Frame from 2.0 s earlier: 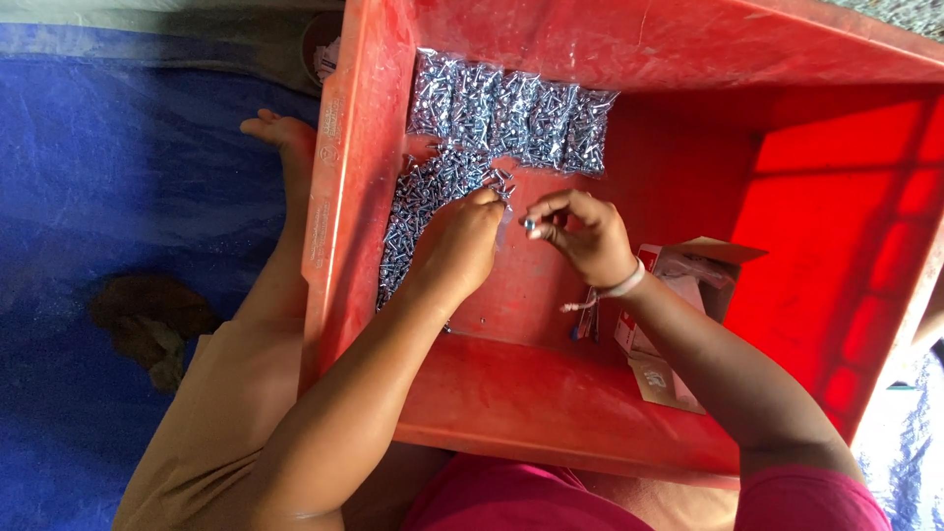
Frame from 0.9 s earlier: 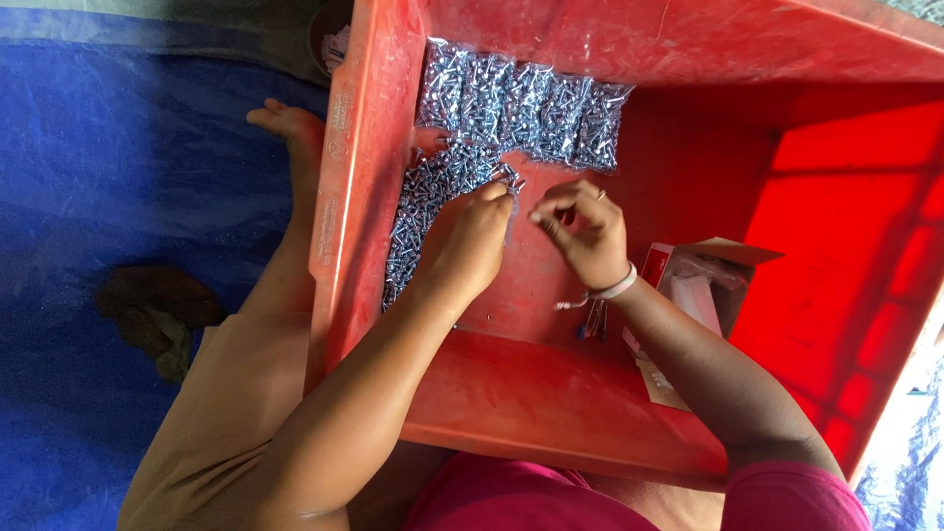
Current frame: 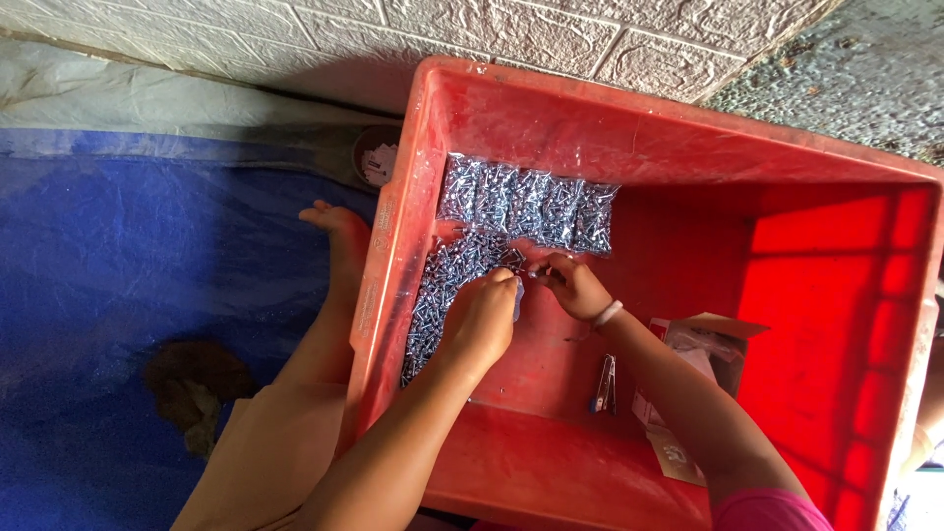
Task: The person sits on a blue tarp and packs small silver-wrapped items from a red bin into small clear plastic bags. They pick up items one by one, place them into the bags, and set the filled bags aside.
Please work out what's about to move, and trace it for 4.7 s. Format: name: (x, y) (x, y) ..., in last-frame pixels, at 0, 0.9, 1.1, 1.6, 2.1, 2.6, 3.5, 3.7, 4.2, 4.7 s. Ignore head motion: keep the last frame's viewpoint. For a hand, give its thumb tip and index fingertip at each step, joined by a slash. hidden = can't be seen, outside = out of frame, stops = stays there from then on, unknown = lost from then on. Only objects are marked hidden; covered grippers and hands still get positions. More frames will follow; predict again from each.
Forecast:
left hand: (502, 302)/(512, 296) (505, 299)/(512, 291) (506, 295)/(511, 289) (492, 291)/(497, 290) (498, 286)/(509, 280) (508, 304)/(520, 292) (505, 298)/(509, 299) (509, 298)/(512, 299) (520, 288)/(510, 287) (498, 293)/(501, 292)
right hand: (535, 277)/(531, 266) (519, 301)/(517, 296) (523, 298)/(516, 296) (524, 262)/(519, 255) (539, 267)/(528, 260) (528, 301)/(528, 289) (545, 302)/(533, 296) (545, 305)/(529, 296) (543, 290)/(526, 272) (524, 286)/(513, 274)

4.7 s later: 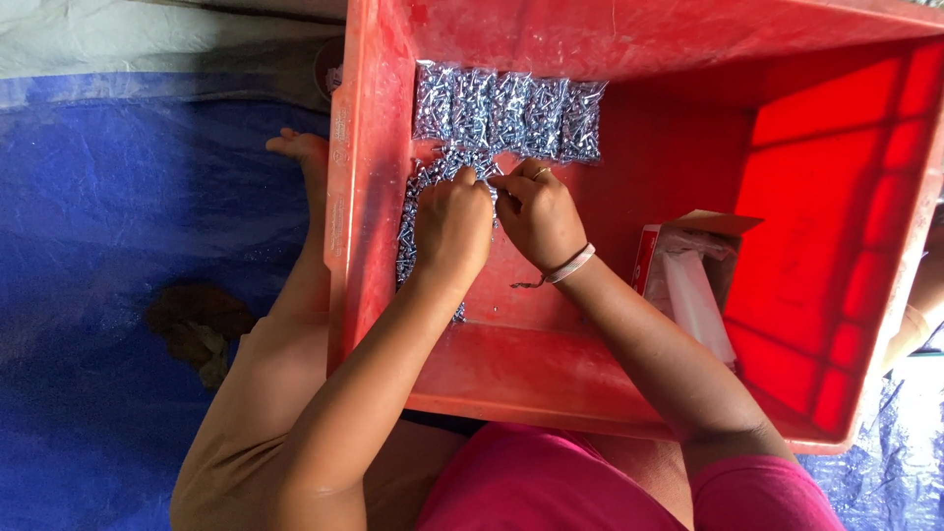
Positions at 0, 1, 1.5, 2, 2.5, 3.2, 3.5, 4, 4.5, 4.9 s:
small clear plastic bag: (493, 198) (465, 172) (471, 172) (474, 182) (466, 176) (460, 189) (466, 181) (469, 184) (474, 192) (483, 219)
left hand: (476, 203)/(480, 203) (446, 162)/(455, 168) (457, 189)/(465, 185) (447, 188)/(459, 183) (443, 193)/(455, 186) (438, 192)/(452, 183) (440, 192)/(455, 185) (439, 196)/(455, 190) (443, 196)/(464, 196) (458, 223)/(475, 217)
right hand: (503, 195)/(490, 184) (505, 165)/(496, 154) (498, 186)/(495, 167) (499, 192)/(497, 172) (490, 171)/(491, 157) (464, 187)/(462, 184) (473, 182)/(469, 187) (490, 246)/(487, 234) (501, 242)/(499, 233) (500, 245)/(501, 228)

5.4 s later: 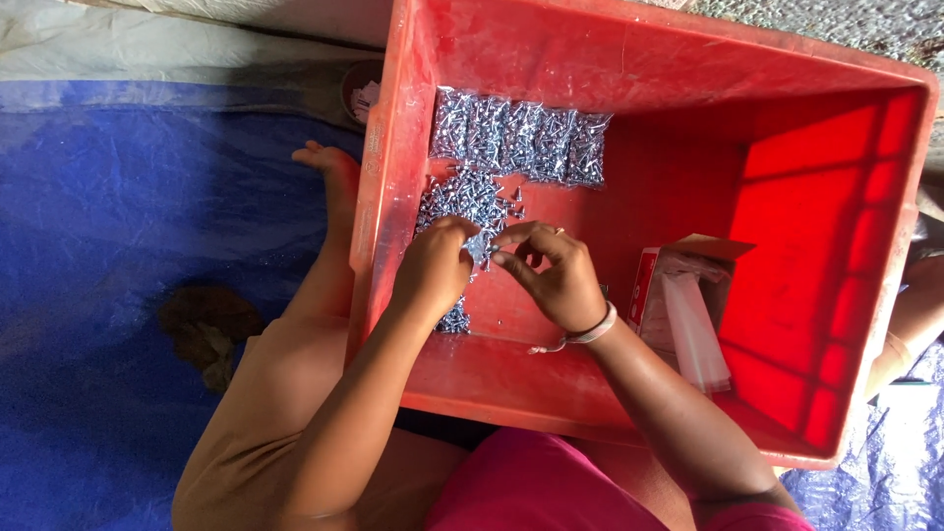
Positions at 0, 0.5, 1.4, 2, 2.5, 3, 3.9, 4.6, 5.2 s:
right hand: (490, 257)/(507, 259) (487, 256)/(492, 256) (491, 257)/(489, 249) (502, 254)/(497, 239) (508, 265)/(498, 255) (514, 259)/(511, 251) (496, 246)/(497, 234) (508, 266)/(507, 264) (488, 253)/(484, 245)

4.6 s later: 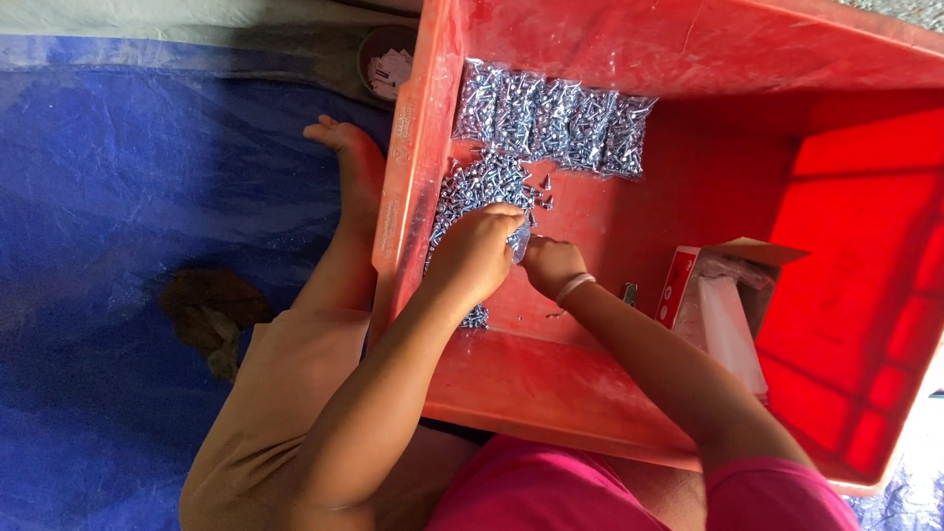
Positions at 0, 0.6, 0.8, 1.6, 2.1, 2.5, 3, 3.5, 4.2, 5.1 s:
left hand: (499, 250)/(518, 224) (507, 252)/(524, 246) (510, 252)/(518, 250) (496, 246)/(518, 222) (495, 245)/(517, 222) (497, 249)/(517, 233) (505, 253)/(519, 253) (503, 244)/(518, 222) (500, 242)/(520, 222) (508, 251)/(519, 250)
right hand: (531, 258)/(531, 256) (524, 253)/(520, 243) (525, 252)/(521, 242) (529, 240)/(529, 226) (538, 237)/(537, 229) (553, 247)/(547, 239) (533, 244)/(527, 234) (513, 269)/(522, 266) (510, 290)/(510, 278) (522, 252)/(526, 254)

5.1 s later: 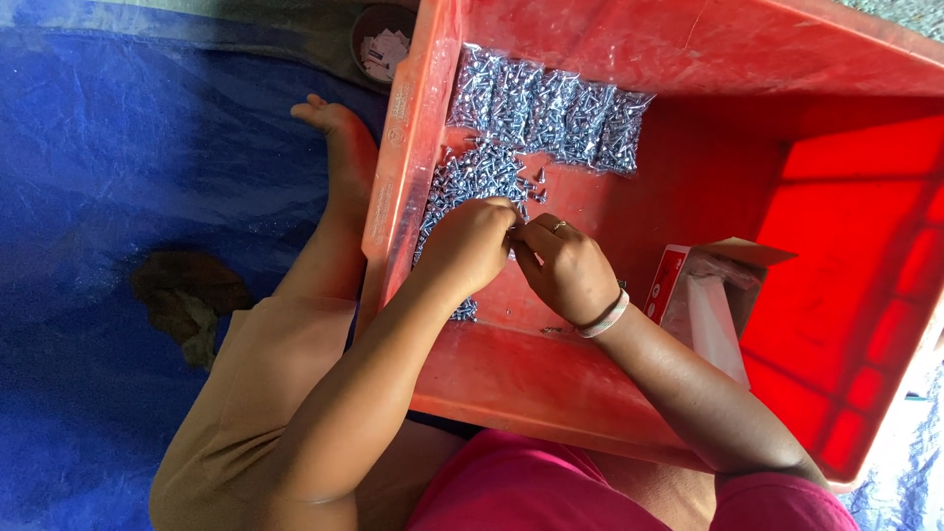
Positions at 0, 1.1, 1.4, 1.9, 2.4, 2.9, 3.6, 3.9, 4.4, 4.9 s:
left hand: (501, 241)/(512, 240) (498, 230)/(513, 219) (500, 229)/(518, 215) (505, 238)/(526, 226) (499, 235)/(522, 222) (495, 233)/(515, 217) (497, 234)/(520, 218) (506, 246)/(532, 234) (501, 237)/(524, 225) (497, 239)/(518, 227)
right hand: (515, 242)/(519, 245) (521, 242)/(520, 239) (521, 241)/(521, 240) (525, 246)/(528, 232) (562, 194)/(570, 189) (523, 229)/(523, 220) (553, 226)/(557, 216) (535, 249)/(538, 243) (556, 193)/(557, 187) (522, 233)/(523, 222)

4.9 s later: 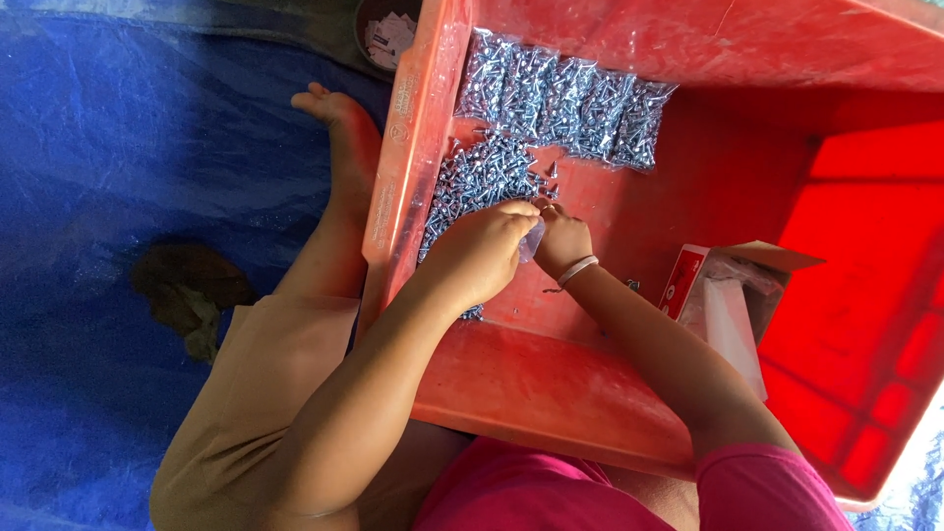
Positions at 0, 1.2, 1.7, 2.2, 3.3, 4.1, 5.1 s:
left hand: (506, 241)/(528, 228) (508, 242)/(538, 229) (514, 242)/(540, 225) (526, 258)/(544, 255) (505, 236)/(529, 232) (508, 238)/(532, 233) (506, 242)/(527, 244)
right hand: (531, 229)/(533, 217) (550, 213)/(557, 208) (540, 236)/(537, 221) (544, 257)/(543, 242) (568, 208)/(569, 204) (545, 215)/(545, 200) (553, 214)/(551, 204)

